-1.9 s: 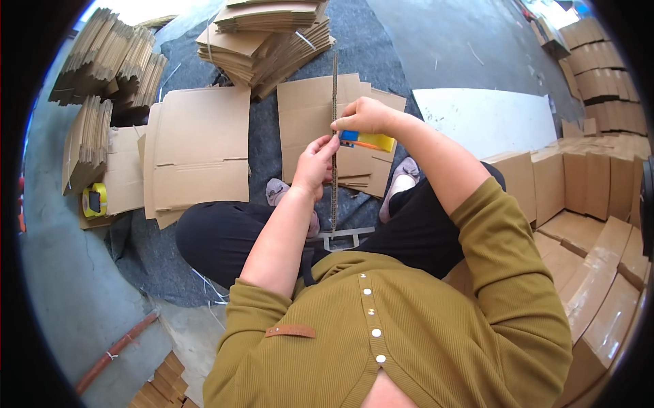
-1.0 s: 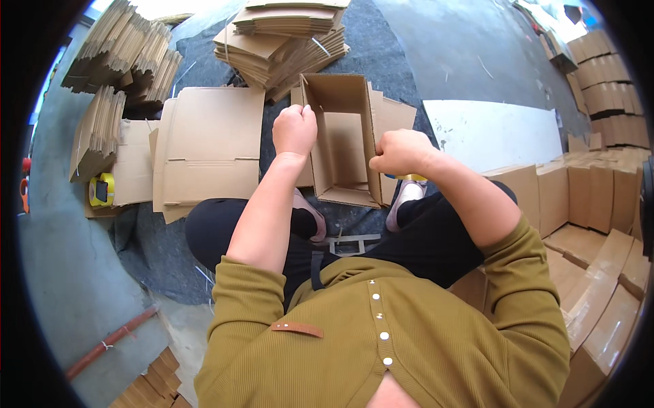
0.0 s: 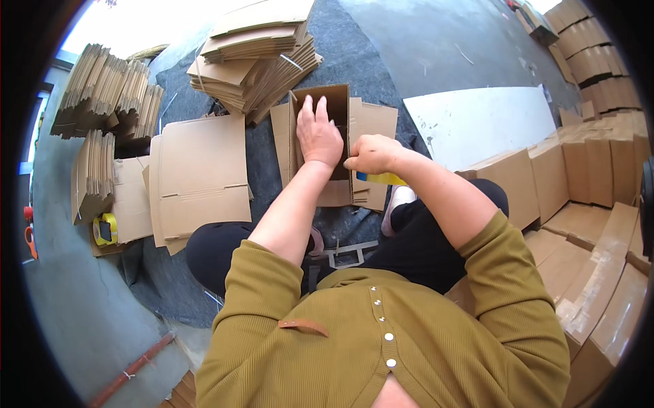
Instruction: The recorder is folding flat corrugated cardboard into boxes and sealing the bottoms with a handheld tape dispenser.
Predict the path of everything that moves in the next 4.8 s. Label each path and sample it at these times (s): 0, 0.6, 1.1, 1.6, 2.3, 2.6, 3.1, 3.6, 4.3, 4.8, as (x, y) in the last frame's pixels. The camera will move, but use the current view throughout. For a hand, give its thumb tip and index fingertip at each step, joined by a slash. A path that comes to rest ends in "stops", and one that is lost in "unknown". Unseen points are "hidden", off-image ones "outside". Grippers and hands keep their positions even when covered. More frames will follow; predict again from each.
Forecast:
brown cardboard box: (323, 146) (328, 148) (327, 146) (326, 150) (325, 148) (326, 150) (329, 151) (333, 151) (334, 141) (342, 147)
blue and orange tape dispenser: (380, 177) (386, 176) (391, 155) (366, 137) (362, 121) (359, 127) (359, 121) (362, 123) (387, 81) (371, 78)
left hand: (331, 125)/(323, 102) (330, 134)/(325, 116) (336, 135)/(313, 119) (333, 150)/(321, 128) (316, 160)/(319, 130) (315, 133)/(309, 112) (323, 120)/(313, 96) (328, 123)/(316, 98) (321, 96)/(319, 103) (313, 61)/(329, 72)
right hand: (351, 164)/(358, 164) (357, 164)/(364, 162) (343, 166)/(350, 142) (341, 124)/(353, 98) (338, 122)/(348, 109) (337, 120)/(353, 105) (340, 120)/(346, 95) (342, 122)/(349, 98) (395, 70)/(397, 71) (397, 55)/(393, 61)

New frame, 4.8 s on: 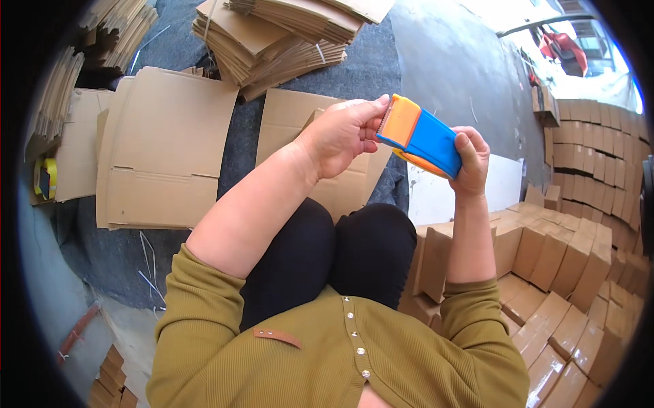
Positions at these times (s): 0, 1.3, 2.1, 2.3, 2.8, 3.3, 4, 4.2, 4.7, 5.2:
brown cardboard box: (339, 173) (339, 173) (334, 172) (333, 172) (330, 175) (328, 173) (325, 173) (328, 178) (331, 173) (331, 173)
blue and orange tape dispenser: (421, 138) (382, 135) (406, 140) (416, 146) (415, 147) (424, 147) (372, 147) (381, 154) (413, 160) (451, 242)
left hand: (384, 94)/(391, 115) (305, 121)/(301, 112) (350, 117)/(345, 119) (355, 117)/(349, 119) (369, 125)/(373, 129) (367, 124)/(371, 128) (364, 125)/(367, 125) (363, 133)/(370, 111) (319, 121)/(321, 102) (408, 249)/(409, 254)
right hand: (463, 135)/(450, 132) (392, 127)/(400, 134) (418, 134)/(426, 141) (430, 140)/(436, 146) (430, 144)/(434, 147) (434, 141)/(441, 148) (369, 156)/(380, 145) (360, 159)/(360, 133) (430, 159)/(429, 153) (497, 260)/(486, 226)

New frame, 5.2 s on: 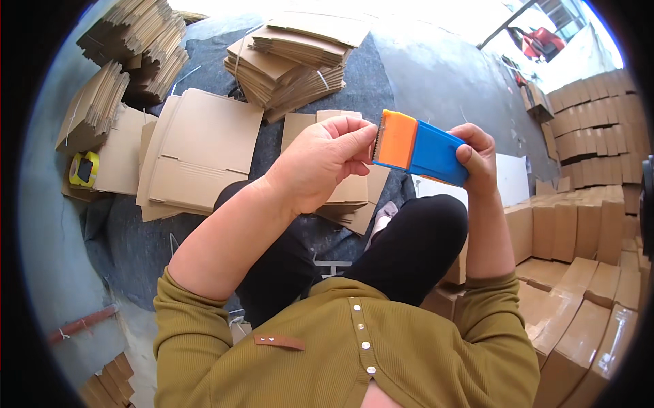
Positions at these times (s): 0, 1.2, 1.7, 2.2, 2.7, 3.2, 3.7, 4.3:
brown cardboard box: (345, 178) (345, 178) (337, 160) stops
blue and orange tape dispenser: (421, 149) (374, 193) (372, 194) (373, 196) (401, 193) (427, 195) (374, 202) (377, 219)
left hand: (369, 120)/(377, 136) (310, 198)/(297, 186) (354, 213)/(342, 172) (339, 230)/(339, 192) (342, 234)/(343, 197) (336, 235)/(343, 198) (341, 237)/(344, 198) (355, 198)/(366, 183)
right hand: (460, 148)/(446, 135) (383, 188)/(390, 190) (378, 188)/(385, 189) (383, 196)/(389, 192) (409, 190)/(422, 192) (430, 189)/(444, 194) (373, 209)/(378, 189) (363, 227)/(363, 221)

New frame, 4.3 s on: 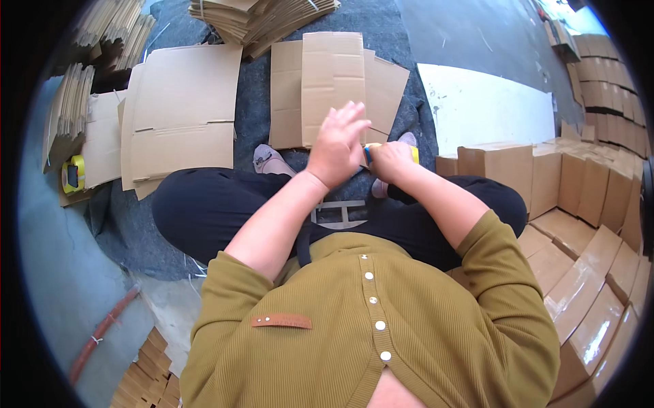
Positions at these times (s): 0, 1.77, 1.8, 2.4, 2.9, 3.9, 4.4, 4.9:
brown cardboard box: (333, 88) (333, 88) (333, 88) (333, 88) (333, 88) (326, 100) (338, 96) (346, 99)
blue and orange tape dispenser: (388, 154) (436, 75) (432, 78) (395, 114) (335, 83) (332, 92) (357, 94) (420, 106)
left hand: (358, 136)/(370, 117) (327, 51)/(363, 62) (327, 50)/(362, 62) (306, 105)/(310, 109) (274, 84)/(273, 93) (276, 92)/(278, 96) (324, 95)/(307, 73) (346, 119)/(318, 75)
right hand: (373, 165)/(372, 157) (471, 71)/(458, 61) (467, 74)/(454, 63) (404, 101)/(413, 107) (326, 73)/(354, 74) (321, 81)/(348, 80) (349, 86)/(374, 88) (426, 99)/(441, 109)

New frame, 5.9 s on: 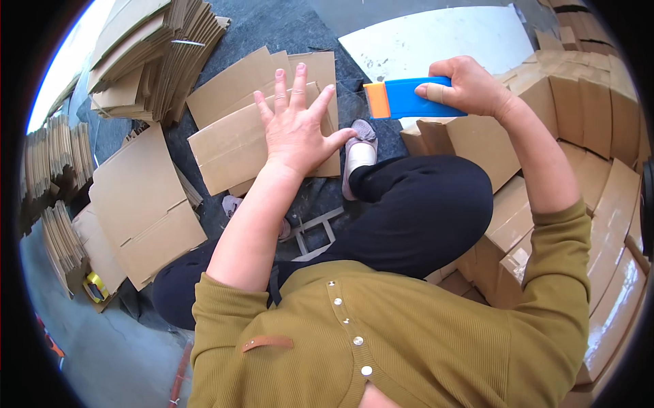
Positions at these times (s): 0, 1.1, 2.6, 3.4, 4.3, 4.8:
brown cardboard box: (257, 138) (259, 142) (263, 131) (502, 82) (495, 131) (495, 131)
blue and orange tape dispenser: (411, 99) (340, 115) hidden (484, 245) (465, 132) (512, 107)
left hand: (345, 131)/(325, 88) (313, 111)/(319, 88) (294, 149)/(283, 118) outside (502, 71)/(493, 68) (250, 127)/(243, 125)
right hand: (420, 90)/(442, 90) (348, 118)/(353, 95) (311, 111)/(333, 113) (481, 245)/(497, 224) (491, 119)/(485, 105) (531, 115)/(524, 117)

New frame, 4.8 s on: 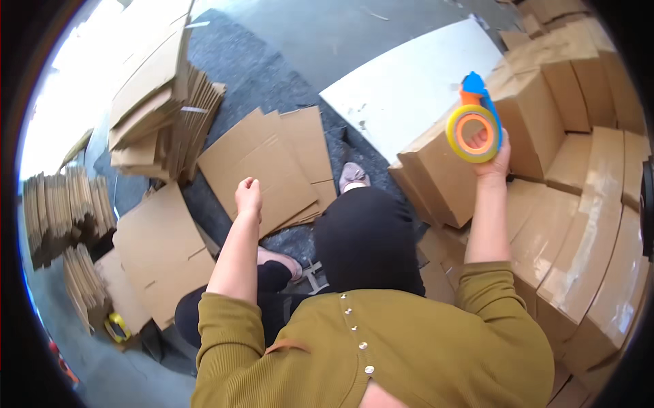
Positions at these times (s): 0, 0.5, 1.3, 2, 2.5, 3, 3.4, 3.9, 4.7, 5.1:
blue and orange tape dispenser: (474, 120) (365, 111) (281, 156) (302, 198) (300, 198) (317, 217) (318, 212) (317, 222) (320, 195) (310, 206)
brown cardboard box: (261, 173) (257, 177) (242, 187) (251, 214) (226, 230) (227, 230) (226, 224) (229, 221) (222, 232) (227, 223)
left hand: (257, 182)/(252, 181) (271, 222)/(257, 228) (261, 222)/(250, 210) (270, 206)/(269, 200) (226, 220)/(228, 217) (214, 212)/(200, 203) (269, 217)/(259, 208) (234, 163)/(214, 142) (235, 196)/(209, 197) unknown
right hand: (494, 121)/(487, 125) (417, 61)/(366, 64) (264, 139)/(263, 136) (258, 203)/(279, 188) (269, 208)/(277, 195) (282, 227)/(295, 213) (280, 225)/(293, 211) (282, 230)/(293, 217) (275, 235)/(263, 190) (278, 214)/(278, 190)

